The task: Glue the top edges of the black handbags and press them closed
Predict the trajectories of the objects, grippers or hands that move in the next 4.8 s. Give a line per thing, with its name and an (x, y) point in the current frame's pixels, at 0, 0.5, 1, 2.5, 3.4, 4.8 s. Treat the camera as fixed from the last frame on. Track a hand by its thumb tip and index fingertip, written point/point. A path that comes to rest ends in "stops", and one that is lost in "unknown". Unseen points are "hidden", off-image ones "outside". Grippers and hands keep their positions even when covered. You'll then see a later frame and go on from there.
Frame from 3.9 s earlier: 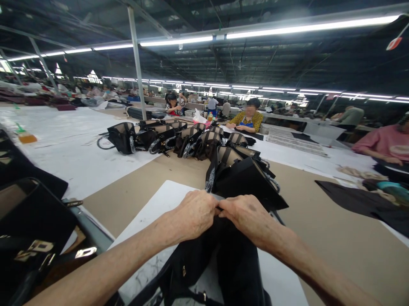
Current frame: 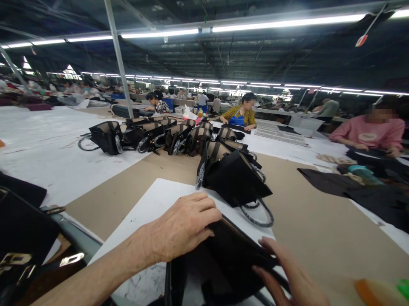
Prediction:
black handbag with tan lining: (220, 259) (214, 249) (215, 247) (211, 240) (207, 234) (203, 231)
left hand: (212, 230)/(217, 226) (199, 232)/(217, 231) (198, 235)/(211, 238) (192, 231)/(209, 229) (194, 204)/(192, 212) (189, 199)/(190, 202)
right hand: (261, 265)/(261, 238) (250, 240)/(247, 223) (249, 238)/(246, 223) (240, 228)/(236, 216) (234, 219)/(229, 211) (218, 211)/(218, 204)

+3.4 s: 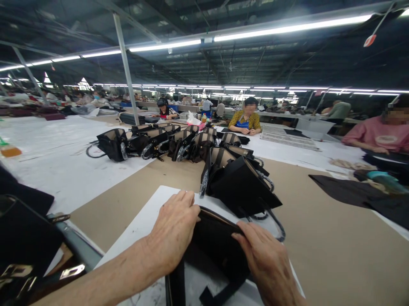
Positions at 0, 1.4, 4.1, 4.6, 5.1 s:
black handbag with tan lining: (211, 251) (206, 248) hidden (222, 257) (224, 275)
left hand: (197, 216)/(194, 225) (192, 210)/(192, 215) unknown
right hand: (240, 234)/(235, 224) (222, 225)/(223, 217) unknown

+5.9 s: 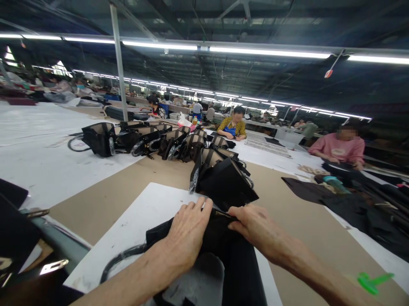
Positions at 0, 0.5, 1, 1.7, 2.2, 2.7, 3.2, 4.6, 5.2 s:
black handbag with tan lining: (211, 251) (211, 248) (208, 245) (206, 245) (205, 243) (204, 245) (204, 251) (198, 248) (205, 226)
left hand: (194, 226)/(210, 205) (206, 215)/(214, 208) (206, 213)/(208, 215) (202, 211)/(206, 211) (206, 211)/(210, 209) (207, 214)/(211, 213) (204, 232)/(207, 211) (159, 240)/(174, 215) (177, 207)/(187, 198)
right hand: (234, 224)/(234, 227) (231, 218)/(232, 220) (226, 214)/(229, 216) (226, 210)/(230, 219) (226, 211)/(229, 219) (223, 212)/(221, 217) (218, 211)/(218, 220) (218, 209)/(217, 219) (226, 204)/(224, 215)

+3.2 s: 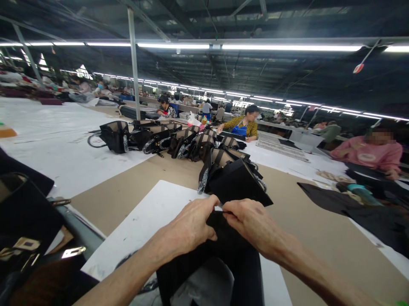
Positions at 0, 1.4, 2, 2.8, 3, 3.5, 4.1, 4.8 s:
black handbag with tan lining: (214, 255) (208, 251) (215, 229) (216, 228) (216, 228) (215, 232) (211, 228) (216, 226)
left hand: (215, 235)/(218, 214) (169, 239)/(184, 215) (187, 207)/(197, 198) (188, 210)/(195, 202) (192, 208)/(201, 204) (185, 217)/(195, 221) (189, 218)/(196, 213) (195, 200)/(198, 204)
right hand: (229, 215)/(229, 224) (230, 212)/(228, 222) (238, 208)/(236, 219) (236, 209)/(236, 220) (235, 208)/(232, 215) (229, 214)/(225, 202) (226, 209)/(224, 212) (231, 210)/(222, 195)

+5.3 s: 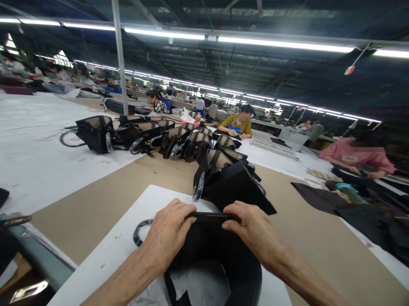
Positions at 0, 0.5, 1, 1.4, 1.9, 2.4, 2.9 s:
black handbag with tan lining: (216, 252) (214, 254) (213, 259) (209, 257) (209, 258) (207, 267) (209, 268)
left hand: (191, 216)/(198, 216) (194, 219)/(198, 221) (195, 226)/(198, 221) (178, 228)/(181, 218) (181, 223)/(183, 224) (182, 226)/(183, 228) (177, 233)/(181, 233)
right hand: (228, 222)/(223, 218) (226, 216)/(224, 223) (205, 218)/(209, 229) (203, 215)/(208, 228) (203, 217)/(205, 227) (191, 219)/(195, 237) (188, 223)/(195, 235)

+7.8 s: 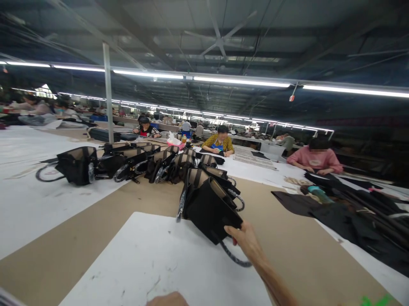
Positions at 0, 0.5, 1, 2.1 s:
black handbag with tan lining: (212, 210) (191, 298) outside (181, 280)
right hand: (229, 226)/(233, 231) outside unknown

